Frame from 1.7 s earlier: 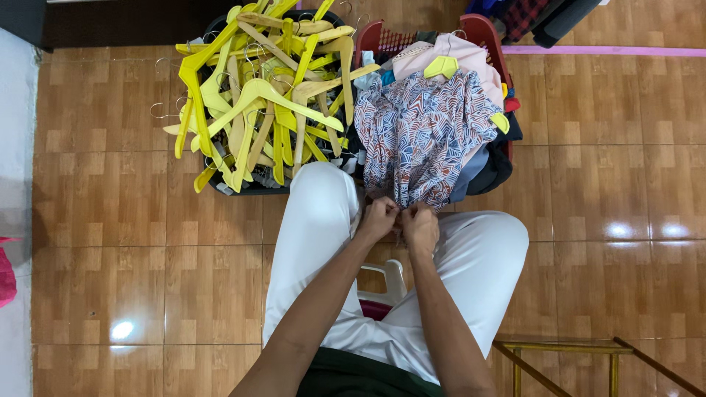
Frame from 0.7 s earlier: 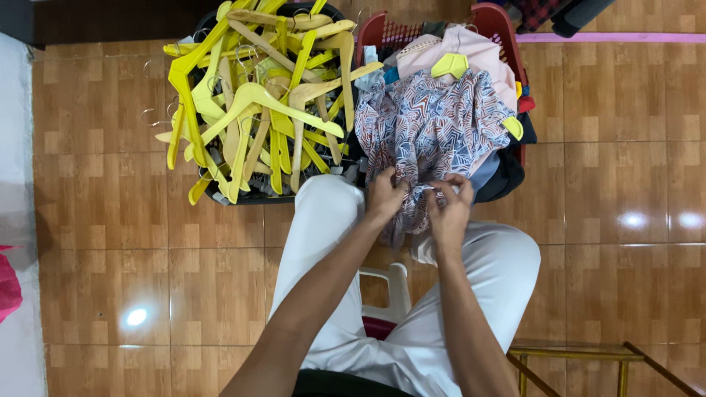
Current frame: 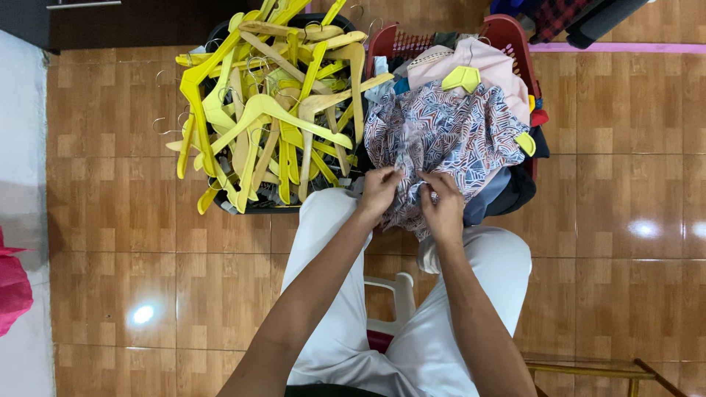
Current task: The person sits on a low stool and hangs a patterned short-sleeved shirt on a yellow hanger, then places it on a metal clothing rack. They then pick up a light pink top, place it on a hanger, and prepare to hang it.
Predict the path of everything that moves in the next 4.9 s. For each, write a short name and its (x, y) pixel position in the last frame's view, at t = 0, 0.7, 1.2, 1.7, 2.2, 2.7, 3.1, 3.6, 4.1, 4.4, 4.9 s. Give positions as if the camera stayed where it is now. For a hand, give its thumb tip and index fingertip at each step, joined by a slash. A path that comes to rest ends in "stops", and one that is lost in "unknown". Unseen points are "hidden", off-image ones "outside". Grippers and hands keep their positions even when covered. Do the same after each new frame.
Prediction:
left hand: (404, 171)/(403, 174) (410, 176)/(411, 176) (409, 177)/(409, 176) (414, 183)/(413, 178) (413, 187)/(409, 178) (407, 184)/(406, 178) (403, 182)/(399, 176) (406, 180)/(408, 172) (412, 191)/(410, 186) (414, 206)/(410, 204) (403, 226)/(401, 219)
right hand: (426, 186)/(421, 172) (420, 180)/(421, 174) (418, 181)/(421, 175) (422, 182)/(422, 175) (419, 186)/(413, 162) (412, 188)/(415, 179) (415, 186)/(415, 178) (420, 186)/(419, 175) (425, 190)/(425, 176) (432, 205)/(435, 196) (435, 201)/(441, 181)

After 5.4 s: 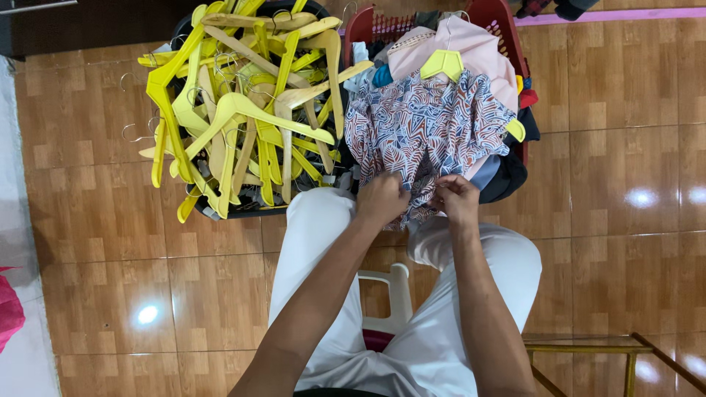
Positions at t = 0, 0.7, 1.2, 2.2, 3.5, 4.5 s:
left hand: (406, 193)/(400, 189) (412, 208)/(408, 194) (412, 204)/(413, 188) (412, 192)/(413, 189) (405, 174)/(403, 173) (407, 179)/(405, 174)
right hand: (437, 187)/(438, 183) (427, 190)/(428, 174) (426, 198)/(427, 173) (423, 192)/(426, 184) (418, 179)/(422, 170) (413, 179)/(414, 175)

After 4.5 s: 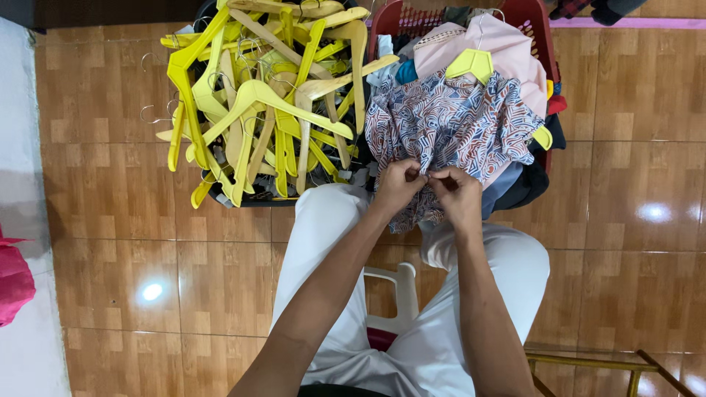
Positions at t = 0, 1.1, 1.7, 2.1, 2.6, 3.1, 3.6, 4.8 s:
left hand: (425, 178)/(423, 173) (423, 176)/(425, 166) (425, 175)/(426, 170) (422, 182)/(425, 182) (421, 190)/(419, 200) (422, 170)/(419, 166) (431, 156)/(428, 149) (428, 138)/(428, 140)
right hand: (432, 179)/(433, 174) (433, 175)/(437, 173) (436, 175)/(437, 169) (434, 177)/(438, 175) (439, 192)/(448, 183) (452, 181)/(455, 172) (452, 166)/(438, 148) (454, 150)/(460, 144)

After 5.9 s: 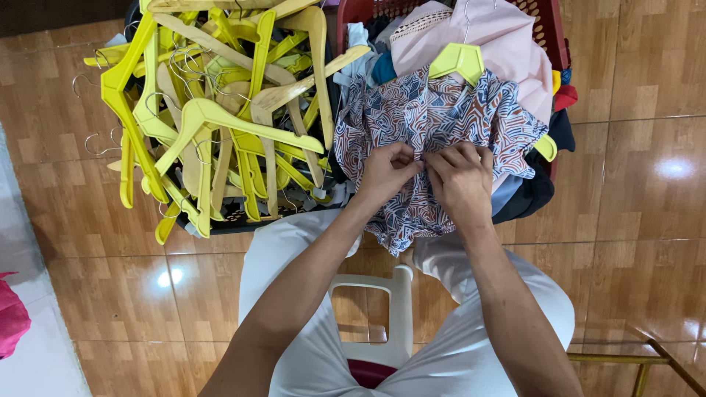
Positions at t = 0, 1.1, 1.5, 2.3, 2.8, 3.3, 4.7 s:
left hand: (421, 163)/(417, 159) (408, 163)/(408, 156) (404, 164)/(402, 154) (400, 154)/(393, 148) (403, 170)/(398, 152) (402, 159)/(397, 139) (413, 179)/(404, 170)
right hand: (429, 165)/(427, 155) (419, 175)/(424, 165) (418, 174)/(422, 163) (430, 160)/(428, 149) (449, 159)/(447, 149) (412, 170)/(410, 157) (451, 170)/(445, 141)

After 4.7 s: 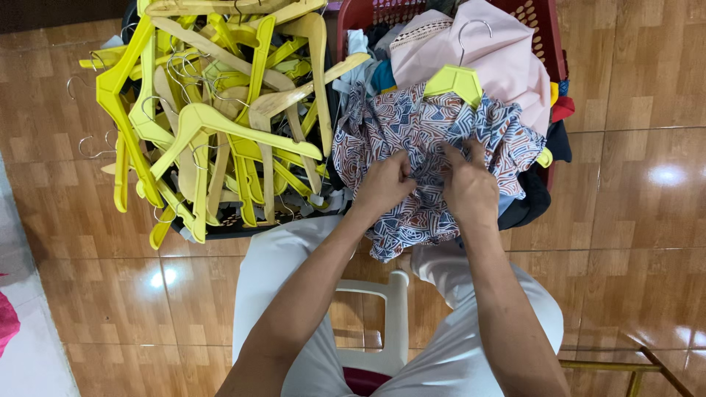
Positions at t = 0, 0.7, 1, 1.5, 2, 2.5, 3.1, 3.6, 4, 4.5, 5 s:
left hand: (413, 182)/(404, 172) (411, 177)/(403, 165) (415, 176)/(409, 164) (426, 158)/(431, 146) (439, 155)/(429, 159) (410, 126)/(408, 120) (423, 166)/(422, 136) (414, 163)/(412, 159) (410, 183)/(426, 148) (408, 150)/(403, 138) (409, 146)/(407, 126)
right hand: (451, 174)/(446, 145) (456, 155)/(466, 129) (463, 182)/(464, 163) (452, 179)/(445, 171) (460, 172)/(449, 165) (443, 155)/(451, 144) (447, 165)/(455, 154) (453, 149)/(458, 143) (445, 163)/(451, 155) (444, 151)/(450, 146) (432, 144)/(436, 136)

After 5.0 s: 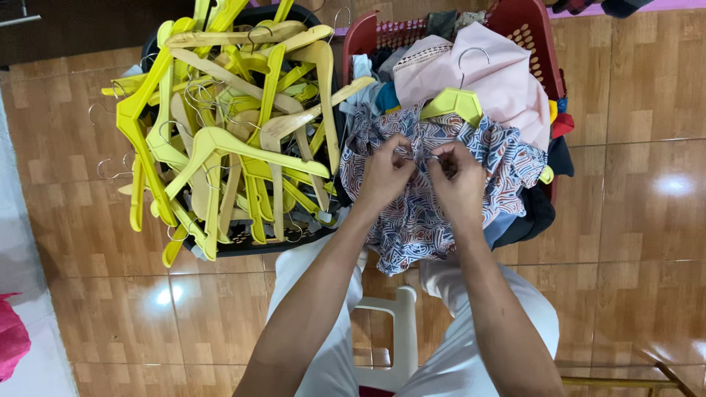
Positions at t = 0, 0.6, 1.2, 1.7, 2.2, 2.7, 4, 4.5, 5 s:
patterned short-sleeved shirt: (430, 180) (427, 174) (427, 174) (426, 174) (426, 174) (427, 175) (401, 223) (356, 349) outside
yellow hanger: (455, 105) (455, 105) (455, 105) (455, 105) (455, 105) (455, 105) (464, 215) outside outside
left hand: (412, 161)/(409, 143) (415, 149)/(416, 146) (414, 149)/(418, 147) (416, 151)/(421, 143) (420, 158)/(417, 151) (423, 158)/(421, 149) (401, 211)/(404, 206) (393, 330)/(373, 307) (433, 377)/(402, 346)
right hand: (433, 159)/(437, 152) (429, 155)/(433, 149) (430, 153)/(434, 149) (426, 154)/(430, 150) (428, 151)/(428, 149) (432, 153)/(430, 151) (528, 203)/(526, 190) outside/(513, 374) outside

